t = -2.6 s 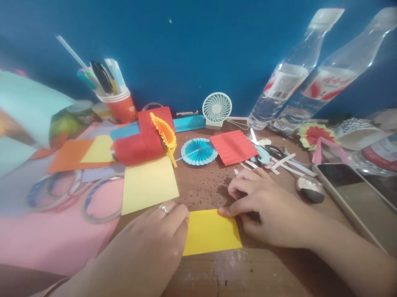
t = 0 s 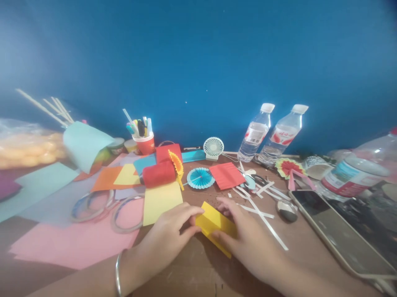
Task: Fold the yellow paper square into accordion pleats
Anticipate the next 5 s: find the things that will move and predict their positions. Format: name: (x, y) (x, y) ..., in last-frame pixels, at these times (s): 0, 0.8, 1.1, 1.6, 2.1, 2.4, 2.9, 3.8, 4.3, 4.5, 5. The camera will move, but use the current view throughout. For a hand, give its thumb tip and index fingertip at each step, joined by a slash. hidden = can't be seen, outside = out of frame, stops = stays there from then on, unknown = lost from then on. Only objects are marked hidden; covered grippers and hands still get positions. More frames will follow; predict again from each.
yellow paper square: (215, 226) (205, 239) (200, 240) (208, 239) (209, 243) (210, 244) (209, 245) (211, 245) (210, 246) (210, 246) (212, 253)
left hand: (197, 225)/(203, 213) (192, 225)/(196, 220) (194, 227)/(197, 223) (194, 223)/(199, 220) (196, 227)/(198, 236) (190, 233)/(195, 238) (180, 242)/(187, 249) (193, 232)/(196, 242) (194, 232)/(199, 237) (193, 232)/(197, 239) (182, 248)/(191, 256)
right hand: (220, 232)/(215, 205) (227, 232)/(220, 241) (228, 248)/(218, 234) (222, 227)/(219, 232) (221, 228)/(216, 233) (222, 229)/(218, 235) (223, 235)/(222, 244) (232, 234)/(237, 247) (228, 230)/(226, 238) (229, 234)/(228, 240) (232, 244)/(231, 250)

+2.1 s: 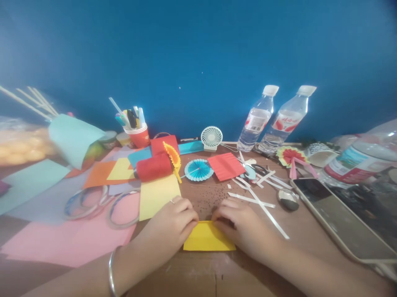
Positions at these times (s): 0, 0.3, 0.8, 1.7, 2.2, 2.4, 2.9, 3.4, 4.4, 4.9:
yellow paper square: (208, 236) (209, 236) (208, 237) (210, 238) (209, 239) (209, 239) (211, 246) (208, 238) (215, 254) (215, 245)
left hand: (194, 221)/(196, 229) (188, 227)/(194, 231) (178, 236)/(185, 242) (191, 226)/(195, 235) (192, 225)/(197, 230) (191, 226)/(196, 233) (180, 242)/(189, 249) (189, 230)/(200, 230) (206, 240)/(204, 216) (205, 236)/(202, 208)
right hand: (220, 220)/(215, 226) (221, 221)/(216, 227) (222, 228)/(221, 236) (232, 226)/(236, 239) (227, 222)/(226, 229) (229, 226)/(227, 232) (231, 235)/(230, 241) (227, 230)/(215, 227) (215, 236)/(209, 221) (217, 222)/(217, 211)

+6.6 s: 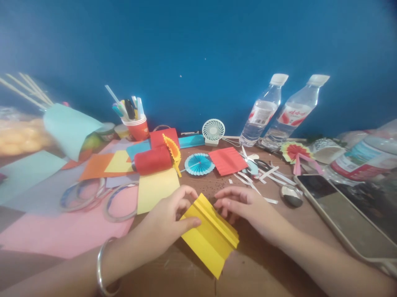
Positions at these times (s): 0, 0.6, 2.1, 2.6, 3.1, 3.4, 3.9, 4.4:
yellow paper square: (210, 233) (204, 204) (207, 207) (208, 206) (207, 209) stops
left hand: (200, 219)/(197, 205) (190, 194)/(185, 185) (188, 230)/(201, 230) (190, 223)/(199, 225) (193, 227)/(195, 235) (179, 227)/(192, 231) (180, 219)/(189, 228) (183, 216)/(189, 229)
right hand: (219, 201)/(217, 197) (223, 194)/(228, 199) (221, 212)/(223, 221) (221, 220)/(221, 226) (222, 215)/(224, 225) (221, 213)/(225, 221) (224, 213)/(227, 222) (225, 211)/(226, 221)

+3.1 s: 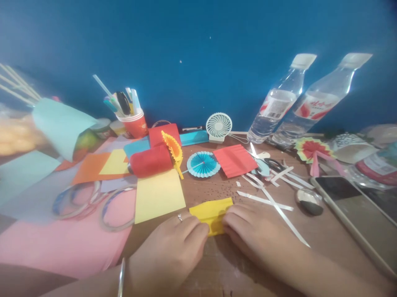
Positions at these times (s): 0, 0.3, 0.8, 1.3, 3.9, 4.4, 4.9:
left hand: (197, 239)/(200, 247) (181, 238)/(196, 240) (183, 229)/(193, 237) (187, 226)/(193, 238) unknown
right hand: (230, 224)/(232, 235) (229, 221)/(233, 230) (232, 221)/(235, 232) (233, 219)/(234, 230) (240, 226)/(238, 233) (227, 236)/(230, 242) (242, 236)/(233, 239)

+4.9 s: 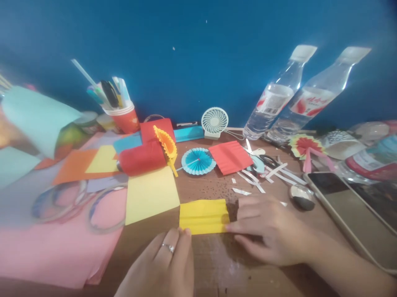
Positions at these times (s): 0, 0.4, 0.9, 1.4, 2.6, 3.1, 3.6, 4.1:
yellow paper square: (203, 217) (202, 218) (208, 213) (211, 213) (215, 210) stops
left hand: (175, 257)/(190, 237) (168, 268)/(176, 258) (197, 260)/(207, 238) (202, 230)/(207, 224) (210, 228)/(208, 221) (207, 226)/(208, 220) (204, 249)/(216, 220) (199, 236)/(203, 240)
right hand: (236, 235)/(227, 237) (224, 234)/(225, 235) (228, 232)/(224, 228) (223, 225)/(223, 222) (223, 220)/(217, 211) (221, 217)/(219, 219) (224, 226)/(218, 231) (223, 231)/(223, 238)

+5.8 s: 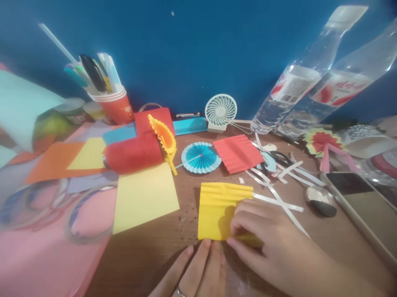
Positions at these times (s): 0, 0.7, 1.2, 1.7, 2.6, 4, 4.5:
yellow paper square: (225, 214) (220, 222) (218, 237) (223, 265) (194, 234) (172, 216) (189, 213)
right hand: (235, 235)/(244, 244) (231, 255)/(243, 259) (240, 248)/(235, 256) (241, 262)/(237, 252) (237, 265)/(212, 243) (195, 220)/(175, 215) (206, 202)/(212, 203)

